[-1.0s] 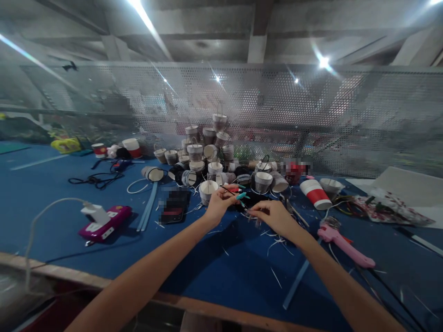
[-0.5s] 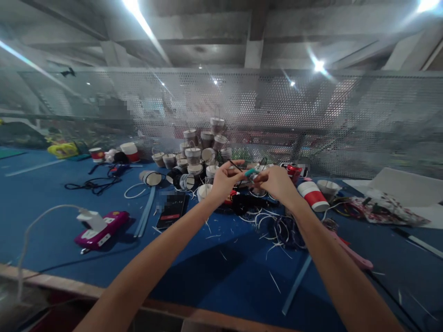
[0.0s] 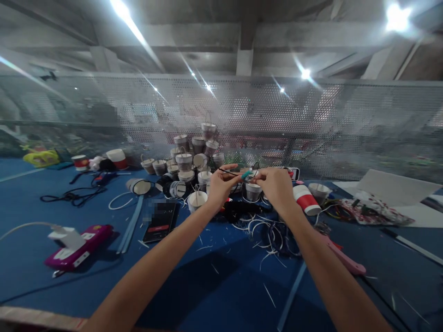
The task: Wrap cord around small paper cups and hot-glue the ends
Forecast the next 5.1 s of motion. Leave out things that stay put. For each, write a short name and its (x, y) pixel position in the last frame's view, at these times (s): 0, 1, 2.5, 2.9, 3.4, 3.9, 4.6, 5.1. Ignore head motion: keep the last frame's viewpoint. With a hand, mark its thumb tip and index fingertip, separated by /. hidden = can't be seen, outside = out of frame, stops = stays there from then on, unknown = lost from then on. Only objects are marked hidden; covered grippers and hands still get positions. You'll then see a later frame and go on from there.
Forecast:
small teal tool: (246, 174) (237, 169) (233, 169) stops
thin black cord: (234, 173) (226, 167) (223, 168) stops
left hand: (245, 175)/(238, 166) (235, 170)/(230, 159) (231, 169)/(226, 161) stops
right hand: (254, 179)/(253, 181) (256, 188)/(257, 188) (257, 192)/(256, 193) (259, 193)/(261, 193) (260, 192)/(259, 193) (258, 191)/(263, 191) (256, 190)/(255, 191) (251, 190)/(251, 190)

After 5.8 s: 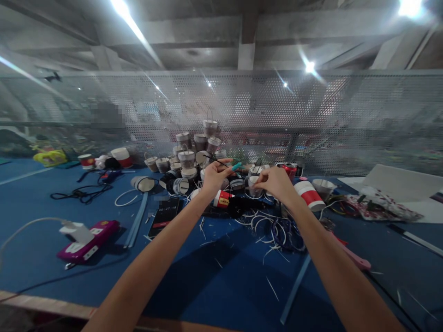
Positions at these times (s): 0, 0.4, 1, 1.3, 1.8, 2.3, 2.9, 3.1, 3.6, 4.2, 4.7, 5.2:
small teal tool: (237, 167) (235, 161) (235, 165) (242, 174) (244, 172) (241, 170) (243, 174) (243, 174) (241, 172) (242, 174) (240, 172) (239, 170)
thin black cord: (226, 165) (226, 162) (224, 164) (231, 169) (232, 168) (232, 167) (233, 170) (234, 170) (233, 168) (233, 172) (231, 169) (229, 168)
left hand: (235, 167)/(232, 161) (234, 161)/(230, 152) (235, 167)/(231, 161) (242, 175)/(241, 163) (243, 172)/(240, 159) (242, 171)/(239, 157) (243, 175)/(239, 162) (243, 174)/(239, 162) (242, 174)/(239, 162) (242, 175)/(239, 163) (240, 173)/(237, 160) (240, 171)/(236, 160)
right hand: (253, 186)/(256, 186) (253, 183)/(252, 184) (249, 184)/(252, 187) (242, 189)/(239, 189) (245, 185)/(246, 186) (241, 190)/(240, 192) (247, 188)/(250, 188) (243, 187)/(250, 188) (247, 190)/(244, 189) (245, 187)/(249, 187) (246, 188)/(248, 190) (249, 183)/(251, 184)

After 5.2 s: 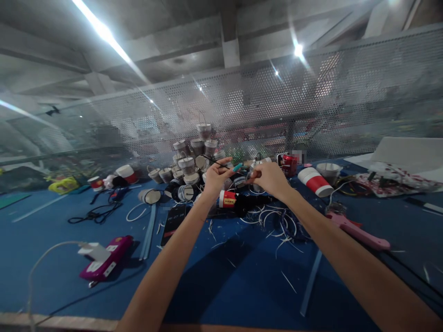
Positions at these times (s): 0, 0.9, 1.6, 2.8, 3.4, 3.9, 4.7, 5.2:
small teal tool: (237, 168) (226, 156) (199, 146) (210, 155) (204, 155) (204, 153) (195, 150) (223, 162)
thin black cord: (227, 168) (212, 158) (193, 152) (201, 157) (196, 158) (196, 156) (188, 154) (215, 162)
bundle of black cords: (252, 202) (249, 189) (259, 175) (264, 186) (267, 167) (262, 172) (262, 188) (254, 216)
left hand: (237, 169)/(232, 159) (226, 158)/(219, 151) (202, 148)/(198, 144) (210, 154)/(203, 150) (205, 155)/(198, 152) (204, 153)/(198, 150) (195, 150)/(187, 148) (224, 162)/(219, 159)
right hand: (250, 180)/(252, 180) (252, 201)/(243, 177) (263, 183)/(255, 177) (253, 167)/(251, 182) (267, 155)/(271, 165) (257, 165)/(257, 167) (251, 172)/(249, 190) (240, 183)/(240, 178)

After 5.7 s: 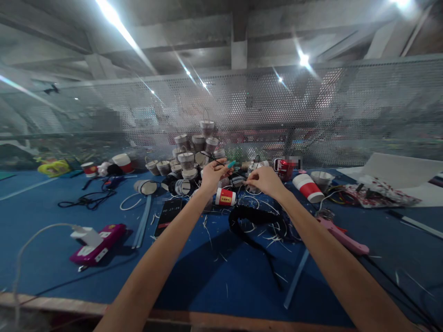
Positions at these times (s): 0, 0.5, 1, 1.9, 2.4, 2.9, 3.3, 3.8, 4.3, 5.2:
small teal tool: (231, 165) (231, 168) (232, 166) (234, 167) (234, 168) (236, 169) (235, 169) (240, 171) stops
left hand: (231, 165)/(226, 160) (232, 167)/(227, 166) (233, 167)/(227, 163) (234, 167)/(227, 162) (235, 168)/(229, 163) (236, 169)/(230, 165) (235, 169)/(228, 163) (239, 172)/(232, 165) (238, 173)/(236, 170) (237, 173)/(231, 164)

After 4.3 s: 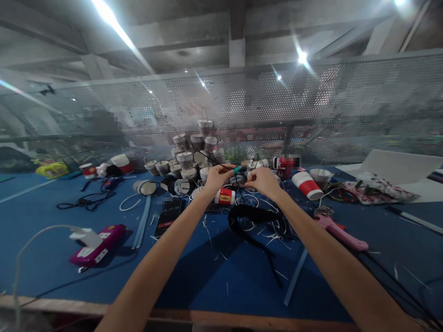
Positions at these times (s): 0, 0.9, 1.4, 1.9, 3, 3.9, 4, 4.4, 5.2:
small teal tool: (237, 170) (236, 172) (234, 171) (238, 178) (238, 171) (240, 172) (239, 172) (238, 172) (241, 174)
left hand: (237, 172)/(235, 168) (236, 172)/(229, 163) (233, 171)/(228, 162) (237, 179)/(236, 169) (236, 172)/(234, 163) (239, 172)/(234, 165) (238, 172)/(233, 164) (238, 172)/(234, 164) (241, 173)/(236, 169)

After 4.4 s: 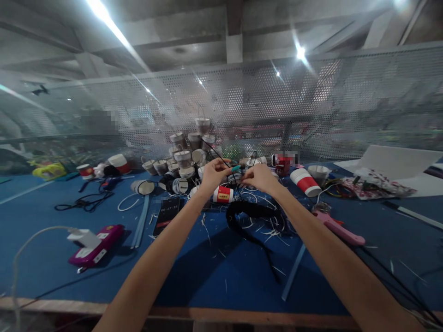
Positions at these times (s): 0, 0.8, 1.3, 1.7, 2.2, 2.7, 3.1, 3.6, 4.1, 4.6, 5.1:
small teal tool: (235, 170) (238, 172) (240, 171) (225, 158) (218, 159) (207, 147) (206, 145) (204, 149) (217, 152) (225, 156) (225, 158)
thin black cord: (226, 164) (224, 168) (225, 169) (207, 159) (203, 161) (189, 151) (188, 149) (188, 154) (200, 151) (208, 156) (211, 158)
bundle of black cords: (246, 208) (246, 208) (246, 208) (235, 193) (256, 172) (257, 161) (262, 183) (270, 170) (267, 191) (258, 207) (258, 207)
left hand: (235, 170)/(231, 162) (238, 171)/(233, 167) (240, 171)/(233, 166) (225, 158)/(218, 155) (217, 159)/(212, 157) (207, 147)/(198, 144) (205, 145)/(197, 141) (204, 149)/(197, 146) (218, 151)/(210, 147) (226, 158)/(219, 153) (226, 159)/(220, 154)
right hand: (243, 181)/(240, 182) (242, 180)/(243, 180) (240, 178)/(245, 178) (244, 202)/(236, 188) (252, 163)/(244, 166) (251, 170)/(252, 162) (265, 197)/(256, 189) (256, 165)/(257, 164) (253, 189)/(256, 186) (228, 179)/(230, 185) (241, 164)/(246, 163)

